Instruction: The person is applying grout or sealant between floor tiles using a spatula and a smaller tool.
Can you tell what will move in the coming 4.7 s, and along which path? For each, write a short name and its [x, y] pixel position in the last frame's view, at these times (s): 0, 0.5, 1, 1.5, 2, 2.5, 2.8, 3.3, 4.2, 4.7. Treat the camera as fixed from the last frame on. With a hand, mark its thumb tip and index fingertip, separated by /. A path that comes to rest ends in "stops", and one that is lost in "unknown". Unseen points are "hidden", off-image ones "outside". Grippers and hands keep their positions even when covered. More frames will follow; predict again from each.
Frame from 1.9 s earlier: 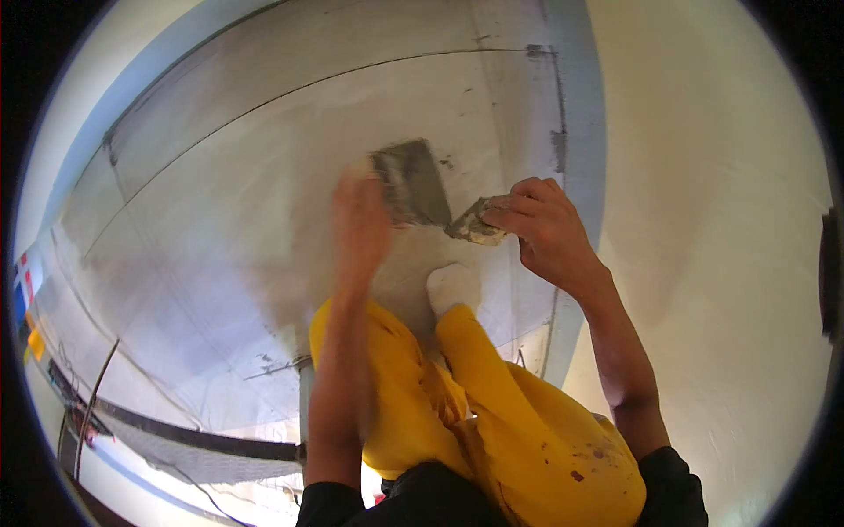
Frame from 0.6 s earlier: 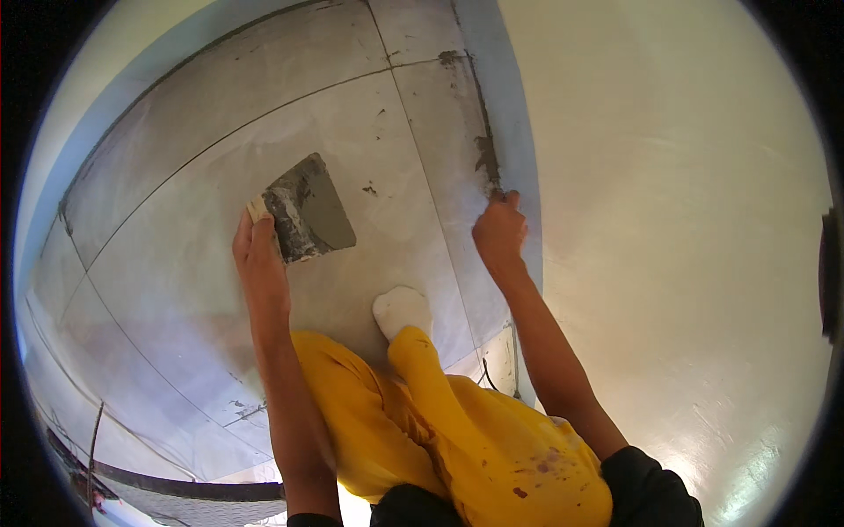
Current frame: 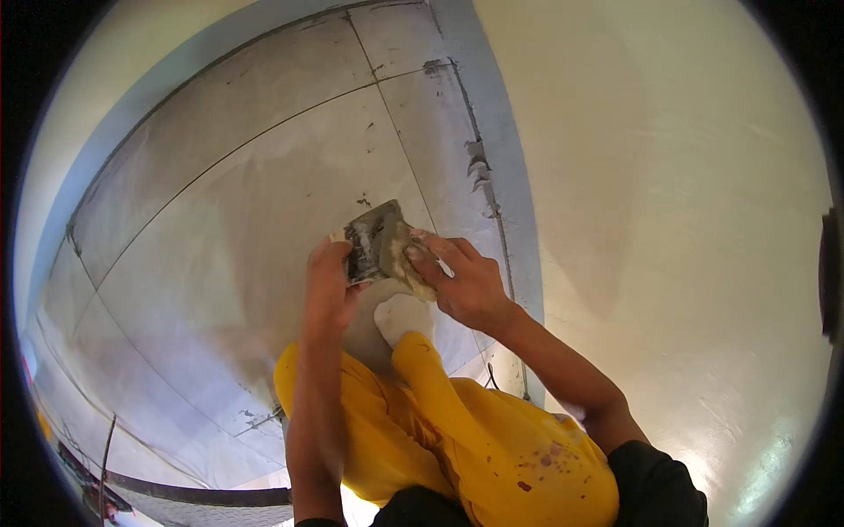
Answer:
wide metal scraper with wooden handle: [369, 242] [370, 251] [324, 232] [322, 230] [322, 228] [367, 233] [358, 233] [313, 224] [307, 220] [315, 224]
small yellow plastic spreader: [411, 261] [440, 263] [496, 212] [464, 191] [481, 202] [462, 239] [440, 240] [475, 175] [463, 125] [489, 234]
left hand: [347, 236]/[359, 234] [343, 235]/[345, 229] [293, 228]/[302, 224] [290, 231]/[299, 221] [290, 226]/[299, 220] [342, 239]/[340, 225] [328, 231]/[336, 218] [281, 228]/[289, 217] [277, 229]/[282, 216] [284, 224]/[294, 214]
right hand: [438, 268]/[421, 245] [481, 257]/[453, 246] [489, 233]/[497, 222] [488, 214]/[477, 201] [503, 216]/[490, 198] [471, 259]/[464, 235] [464, 254]/[439, 238] [497, 194]/[489, 184] [487, 151]/[472, 130] [510, 237]/[497, 224]

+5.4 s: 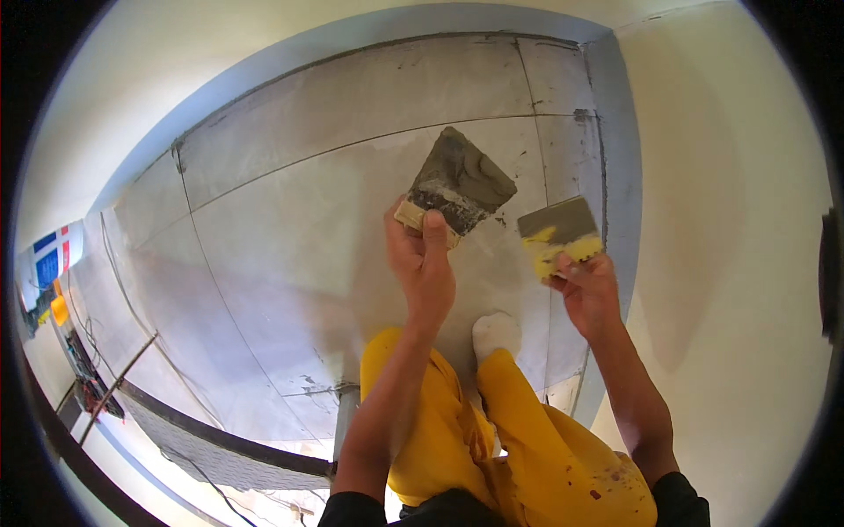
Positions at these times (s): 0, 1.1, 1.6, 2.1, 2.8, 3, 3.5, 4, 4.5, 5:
wide metal scraper with wooden handle: [456, 187] [470, 226] [424, 208] [422, 207] [422, 205] [425, 208] [470, 220] [445, 179] [496, 202] [445, 196]
small yellow plastic spreader: [561, 237] [553, 223] [620, 121] [606, 104] [588, 84] [596, 124] [530, 238] [531, 228] [546, 209] [608, 74]
left hand: [432, 209]/[432, 199] [442, 217]/[446, 207] [390, 205]/[400, 201] [389, 208]/[397, 205] [388, 207]/[396, 201] [394, 208]/[402, 197] [435, 213]/[445, 202] [419, 207]/[416, 188] [462, 224]/[464, 204] [426, 202]/[427, 193]
right hand: [565, 249]/[557, 238] [581, 234]/[557, 214] [626, 127]/[628, 123] [586, 101]/[597, 100] [608, 101]/[598, 86] [614, 146]/[613, 136] [548, 241]/[537, 225] [542, 235]/[531, 220] [555, 212]/[539, 197] [604, 74]/[618, 73]

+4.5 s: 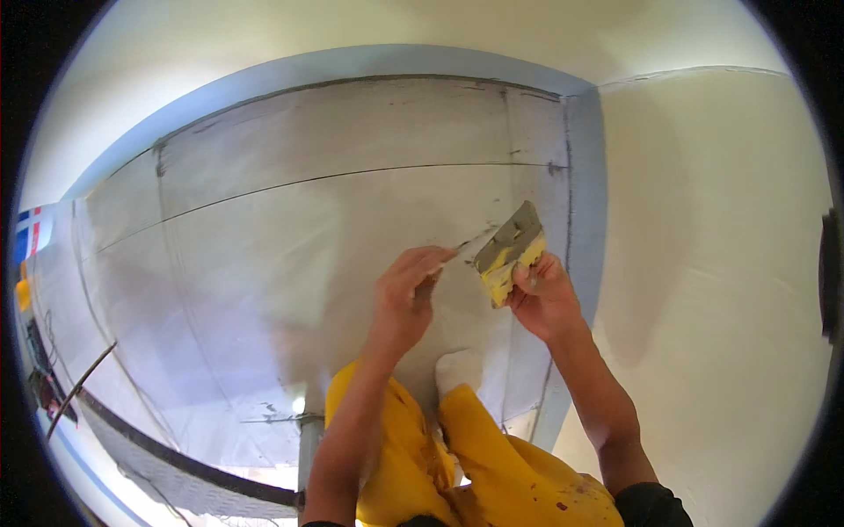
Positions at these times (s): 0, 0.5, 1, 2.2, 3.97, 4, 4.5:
wide metal scraper with wooden handle: [464, 245] [415, 235] [412, 231] [413, 235] [386, 241] [387, 239] [420, 256]
small yellow plastic spreader: [510, 253] [577, 124] hidden [557, 158] hidden hidden [489, 252]
left hand: [430, 264]/[435, 245] [397, 241]/[397, 231] [394, 236]/[395, 225] [386, 232]/[394, 231] [353, 239]/[363, 233] [353, 239]/[364, 232] [386, 252]/[396, 245]
right hand: [519, 256]/[504, 241] [572, 124]/[586, 123] [543, 117]/[553, 114] [573, 170]/[575, 163] [540, 105]/[549, 104] [540, 105]/[549, 104] [500, 257]/[497, 240]

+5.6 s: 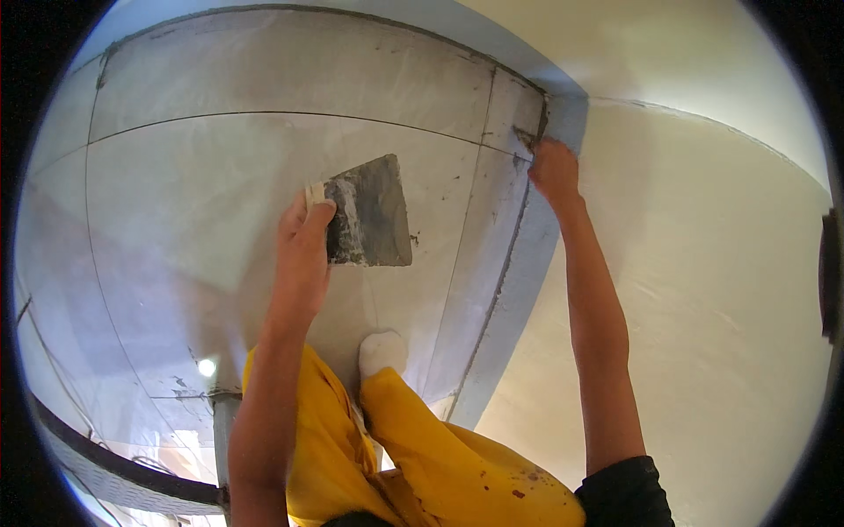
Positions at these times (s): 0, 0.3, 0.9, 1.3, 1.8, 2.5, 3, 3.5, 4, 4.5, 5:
wide metal scraper with wooden handle: [364, 213] [371, 214] [360, 177] [388, 217] [350, 178] [354, 177] [352, 183] [352, 179] [342, 219] [325, 210] [335, 213]
small yellow plastic spreader: [527, 141] [502, 204] [449, 239] [426, 238] [511, 155] [520, 120] [525, 102] [528, 101] [484, 174] [393, 243] [390, 239]
left hand: [347, 215]/[333, 188] [349, 228]/[347, 202] [327, 201]/[318, 174] [370, 247]/[358, 207] [337, 205]/[326, 177] [335, 202]/[323, 170] [335, 203]/[324, 175] [337, 205]/[322, 177] [304, 205]/[315, 199] [299, 199]/[314, 188] [306, 200]/[318, 181]
right hand: [537, 162]/[541, 152] [503, 226]/[505, 203] [457, 250]/[446, 234] [445, 249]/[423, 232] [509, 169]/[502, 171] [513, 102]/[516, 102] [519, 121]/[518, 115] [523, 114]/[525, 118] [490, 205]/[489, 183] [416, 261]/[426, 227] [522, 114]/[538, 96]

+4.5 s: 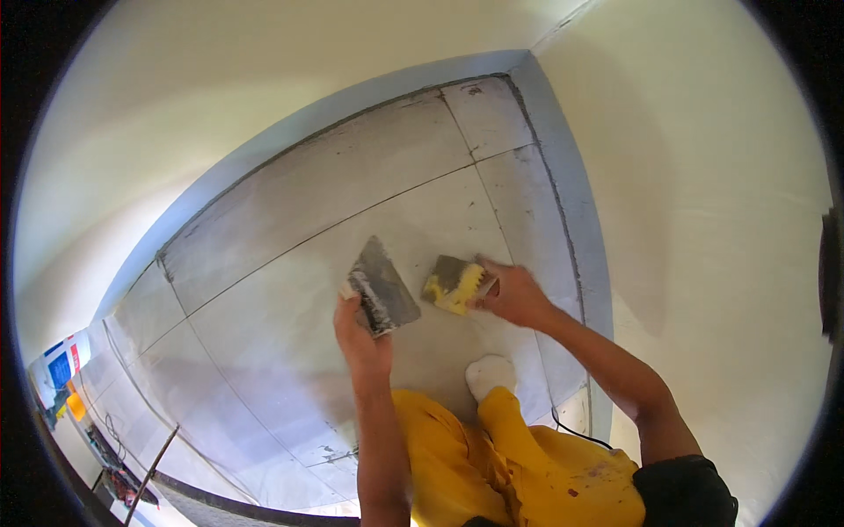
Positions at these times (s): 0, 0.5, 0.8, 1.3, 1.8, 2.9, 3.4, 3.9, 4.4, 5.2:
wide metal scraper with wooden handle: [380, 289] [387, 288] [389, 287] [387, 288] [408, 296] [404, 293] [406, 292] [406, 292] [410, 292] [455, 312]
left hand: [355, 290]/[364, 277] [358, 290]/[364, 270] [359, 290]/[366, 274] [358, 291]/[365, 274] [379, 291]/[391, 285] [381, 290]/[392, 277] [380, 289]/[393, 275] [380, 288]/[393, 277] [384, 287]/[398, 274] [431, 295]/[447, 280]
right hand: [483, 288]/[480, 255] [507, 103]/[509, 77] [507, 93]/[512, 80] [522, 134]/[523, 124] [478, 283]/[444, 234] [503, 249]/[489, 217] [537, 170]/[540, 137] [534, 156]/[536, 137] [557, 218]/[557, 197] [508, 305]/[485, 275]

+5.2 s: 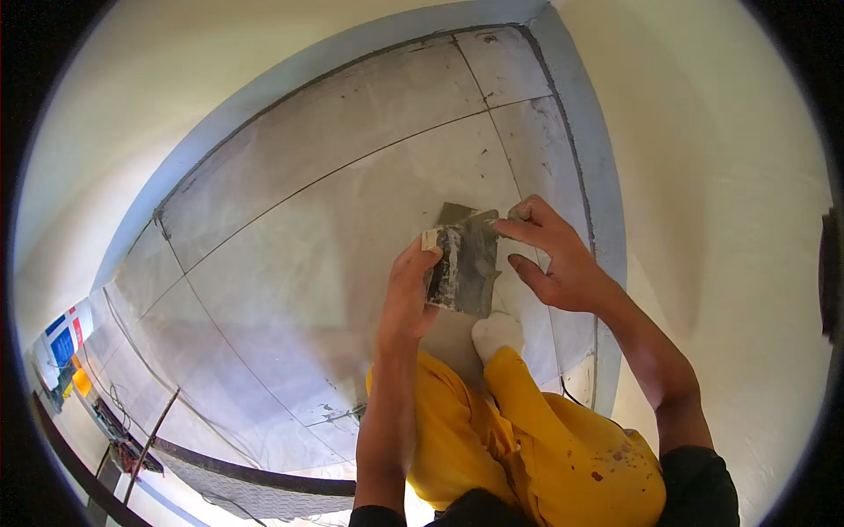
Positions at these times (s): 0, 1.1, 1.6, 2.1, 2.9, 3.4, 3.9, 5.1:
wide metal scraper with wooden handle: [462, 265] [460, 263] [441, 254] [440, 253] [440, 254] [471, 268] [477, 272] [442, 255]
left hand: [436, 246]/[454, 230] [432, 250]/[444, 233] [415, 241]/[429, 225] [411, 240]/[426, 222] [411, 240]/[426, 224] [448, 251]/[466, 241] [449, 258]/[456, 242] [417, 242]/[433, 227]
right hand: [519, 260]/[495, 226] [527, 252]/[499, 240] [564, 174]/[566, 134] [569, 182]/[572, 155] [575, 220]/[579, 192] [522, 298]/[506, 243] [533, 280]/[514, 257] [575, 249]/[575, 211]

